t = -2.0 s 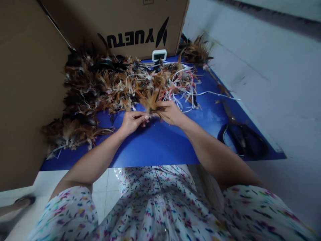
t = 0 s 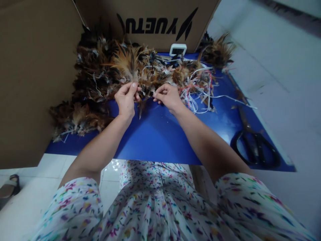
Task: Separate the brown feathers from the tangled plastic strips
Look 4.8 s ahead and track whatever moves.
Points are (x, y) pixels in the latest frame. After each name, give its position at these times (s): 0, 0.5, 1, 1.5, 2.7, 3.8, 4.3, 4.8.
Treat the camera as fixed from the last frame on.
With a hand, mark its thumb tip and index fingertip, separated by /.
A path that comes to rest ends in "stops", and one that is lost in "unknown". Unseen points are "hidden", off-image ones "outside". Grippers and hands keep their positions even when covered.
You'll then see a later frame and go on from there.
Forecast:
bunch of brown feathers: (128, 66) (127, 70) (126, 70) (128, 70) (153, 81) (162, 87) (167, 90) (169, 89)
single slender brown feather: hidden hidden hidden hidden (164, 102) (180, 101) (181, 107) (176, 109)
left hand: (136, 80)/(137, 84) (136, 82)/(136, 87) (134, 81)/(135, 86) (136, 81)/(137, 85) (157, 95)/(154, 98) (165, 101)/(161, 103) (165, 104)/(162, 109) (163, 106)/(162, 110)
right hand: (153, 95)/(156, 93) (146, 91)/(149, 90) (137, 99)/(138, 101) (145, 111)/(144, 112) (165, 101)/(169, 101) (163, 105)/(164, 103) (166, 102)/(164, 102) (165, 103)/(164, 106)

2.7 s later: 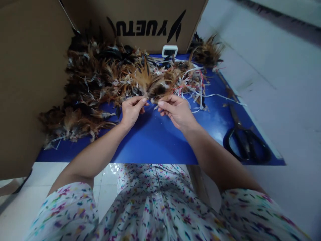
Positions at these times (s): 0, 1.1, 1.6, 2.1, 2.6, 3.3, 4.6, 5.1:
bunch of brown feathers: (144, 84) (154, 90) (159, 92) (160, 91) (159, 91) (157, 89) (157, 87) (159, 87)
tangle of white and red plastic strips: (190, 84) (190, 84) (190, 84) (190, 84) (190, 84) (190, 84) (186, 90) (193, 89)
single slender brown feather: (156, 104) (172, 103) (173, 108) (168, 111) (165, 109) hidden hidden hidden
left hand: (149, 98)/(147, 101) (157, 104)/(154, 106) (158, 106)/(155, 111) (156, 108)/(156, 111) (155, 107)/(155, 112) (158, 106)/(154, 108) stops
right hand: (156, 103)/(161, 103) (155, 107)/(156, 105) (158, 104)/(157, 104) (157, 105)/(157, 108) (156, 106)/(155, 107) (190, 82)/(188, 78) (196, 92)/(193, 94) (231, 65)/(236, 70)

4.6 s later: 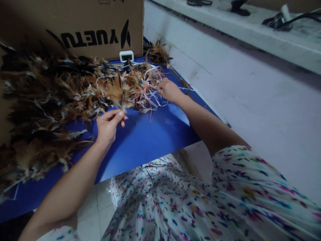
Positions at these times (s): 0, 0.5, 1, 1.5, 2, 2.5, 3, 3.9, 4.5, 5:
tangle of white and red plastic strips: (150, 90) (153, 88) (152, 90) (152, 90) (155, 89) (156, 88) (160, 87) (155, 87) (155, 90) (162, 90)
right hand: (158, 90)/(157, 92) (173, 64)/(178, 68) (169, 86)/(168, 85) (160, 92)/(162, 94) (166, 85)/(169, 84) (156, 86)/(160, 89) (173, 82)/(172, 77) (148, 95)/(154, 97) (150, 90)/(149, 89) (157, 80)/(159, 78)

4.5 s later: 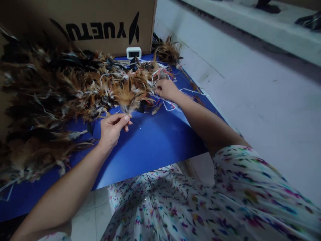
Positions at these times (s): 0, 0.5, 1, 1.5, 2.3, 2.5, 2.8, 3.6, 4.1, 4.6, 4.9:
bunch of brown feathers: (126, 98) (127, 99) (129, 100) (129, 100) (131, 104) (129, 103) (128, 103) (134, 90) (136, 94) stops
tangle of white and red plastic strips: (161, 90) (169, 91) (174, 90) (175, 90) (170, 95) (167, 94) (169, 89) (171, 81) (170, 87) (170, 87) (169, 84)
left hand: (132, 116)/(130, 118) (132, 117)/(130, 117) (132, 118)/(131, 118) (132, 118)/(131, 119) (131, 119)/(132, 122) (130, 119)/(131, 123) (130, 119)/(131, 123) (137, 104)/(137, 108) (138, 106)/(139, 111) (138, 108)/(139, 112) (138, 109)/(140, 113)
right hand: (157, 91)/(156, 90) (166, 80)/(168, 79) (175, 76)/(177, 78) (183, 87)/(183, 84) (162, 85)/(163, 81) (162, 86)/(163, 84) (162, 77)/(167, 74) (159, 53)/(164, 44) (159, 60)/(164, 61) (162, 61)/(170, 62) (165, 50)/(171, 60)

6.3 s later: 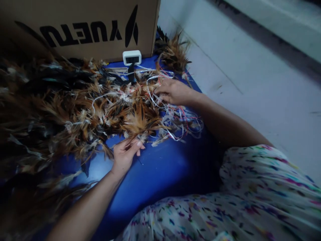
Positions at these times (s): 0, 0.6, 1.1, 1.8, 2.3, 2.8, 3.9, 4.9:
tangle of white and red plastic strips: (174, 112) (173, 108) (174, 109) (174, 110) (172, 109) (174, 107) (174, 110) (168, 108)
right hand: (161, 97)/(157, 99) (175, 81)/(179, 80) (210, 48)/(216, 51) (190, 95)/(192, 96) (173, 91)/(174, 92) (175, 98)/(181, 97) (187, 99)/(184, 97) (185, 124)/(181, 124)

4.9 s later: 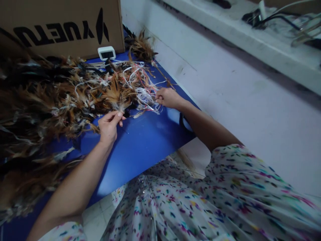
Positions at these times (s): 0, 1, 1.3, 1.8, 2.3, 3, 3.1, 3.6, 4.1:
bunch of brown feathers: (117, 98) (117, 100) (120, 98) (125, 102) (126, 101) stops
left hand: (124, 112)/(122, 113) (123, 116)/(122, 117) (127, 115)/(125, 115) (133, 117)/(131, 117) (134, 118)/(132, 119) stops
right hand: (159, 100)/(156, 101) (170, 95)/(167, 93) (162, 103)/(159, 101) (158, 99)/(154, 101) (159, 87)/(160, 88) (162, 88)/(156, 88) (160, 90)/(155, 91) (155, 96)/(153, 98) (166, 74)/(162, 78)

